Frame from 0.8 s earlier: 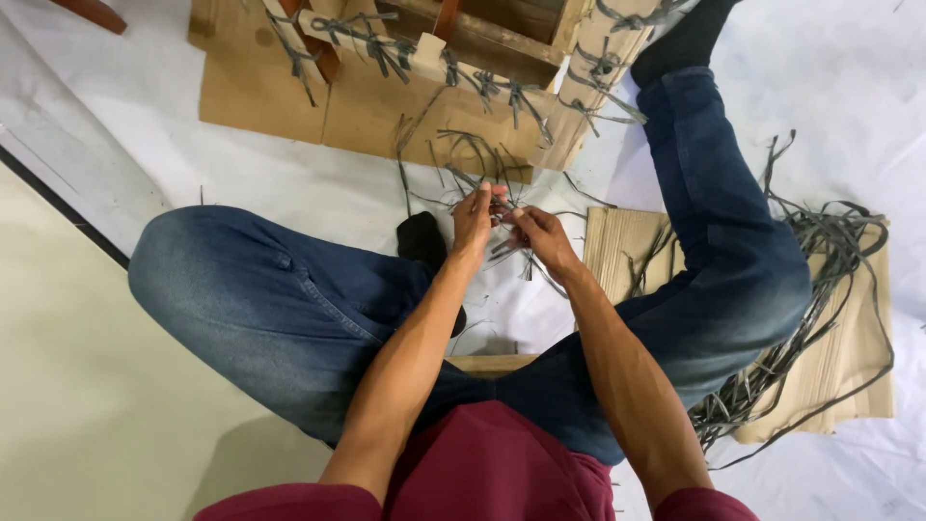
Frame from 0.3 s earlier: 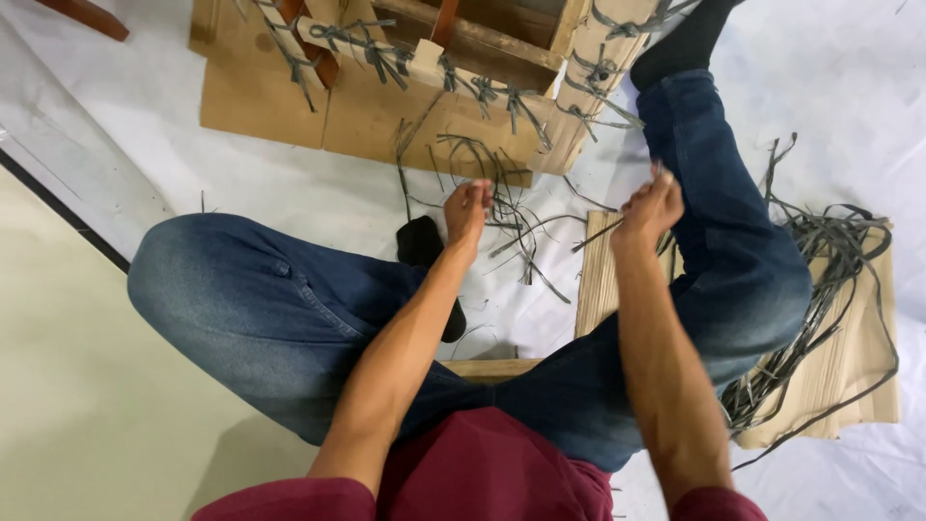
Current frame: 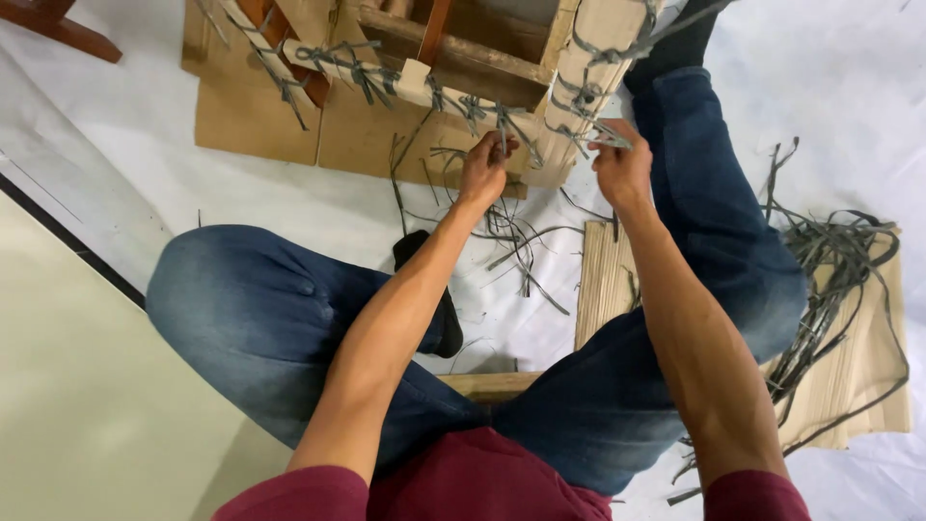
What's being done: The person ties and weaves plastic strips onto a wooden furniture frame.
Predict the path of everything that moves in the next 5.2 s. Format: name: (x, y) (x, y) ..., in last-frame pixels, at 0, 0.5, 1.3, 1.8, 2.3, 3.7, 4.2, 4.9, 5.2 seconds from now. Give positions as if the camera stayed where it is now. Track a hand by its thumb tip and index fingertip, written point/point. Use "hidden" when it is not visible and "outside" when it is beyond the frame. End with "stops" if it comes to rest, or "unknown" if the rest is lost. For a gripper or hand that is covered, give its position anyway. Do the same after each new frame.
short grey plastic strip: (609, 137) (568, 163) (571, 162) (550, 171) (554, 188) (548, 194) stops
left hand: (501, 147)/(510, 141) (526, 110)/(542, 110) (507, 146)/(508, 140) (511, 179)/(510, 171) (531, 205)/(529, 199) (554, 216)/(549, 214) (554, 210)/(548, 208) (533, 198)/(542, 180) (545, 206)/(544, 184)
right hand: (609, 137)/(603, 123) (575, 149)/(572, 139) (586, 156)/(583, 145) (576, 201)/(564, 182) (570, 200)/(568, 186) (555, 198)/(553, 183) (547, 210)/(542, 183) (550, 199)/(541, 195) (553, 195)/(546, 192)

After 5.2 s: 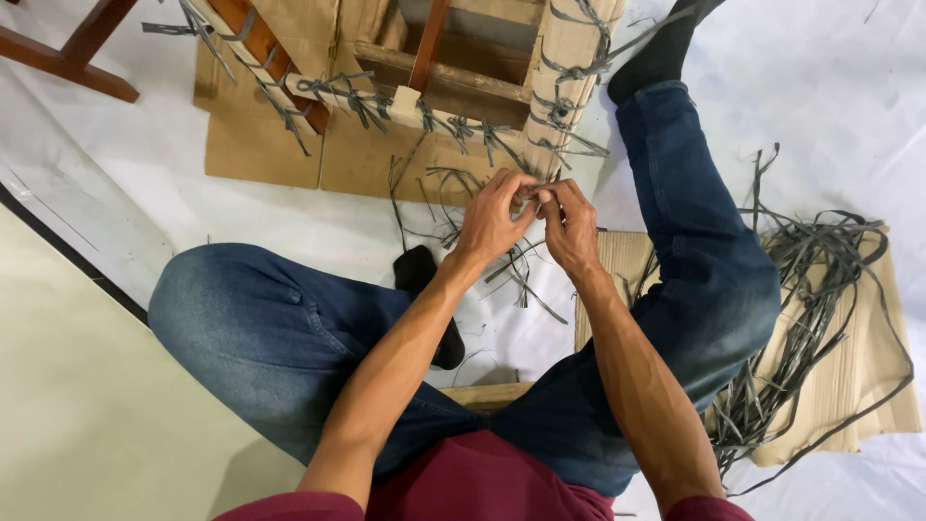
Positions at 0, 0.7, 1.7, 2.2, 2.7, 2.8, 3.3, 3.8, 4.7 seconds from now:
short grey plastic strip: (535, 188) (539, 187) (539, 185) (544, 187) (559, 181) (561, 181) (556, 179) (555, 179) (560, 164)
left hand: (535, 203)/(533, 182) (537, 203)/(535, 197) (532, 189)/(527, 184) (545, 189)/(536, 206) (540, 183)/(535, 194) (539, 184)/(536, 197) (528, 180)/(529, 191) (529, 204)/(525, 202) (528, 229)/(529, 224)
right hand: (542, 191)/(535, 190) (545, 190)/(540, 186) (543, 197)/(543, 191) (546, 201)/(554, 196) (595, 180)/(594, 187) (599, 176)/(596, 186) (602, 166)/(604, 181) (604, 171)/(600, 173) (577, 208)/(574, 208)

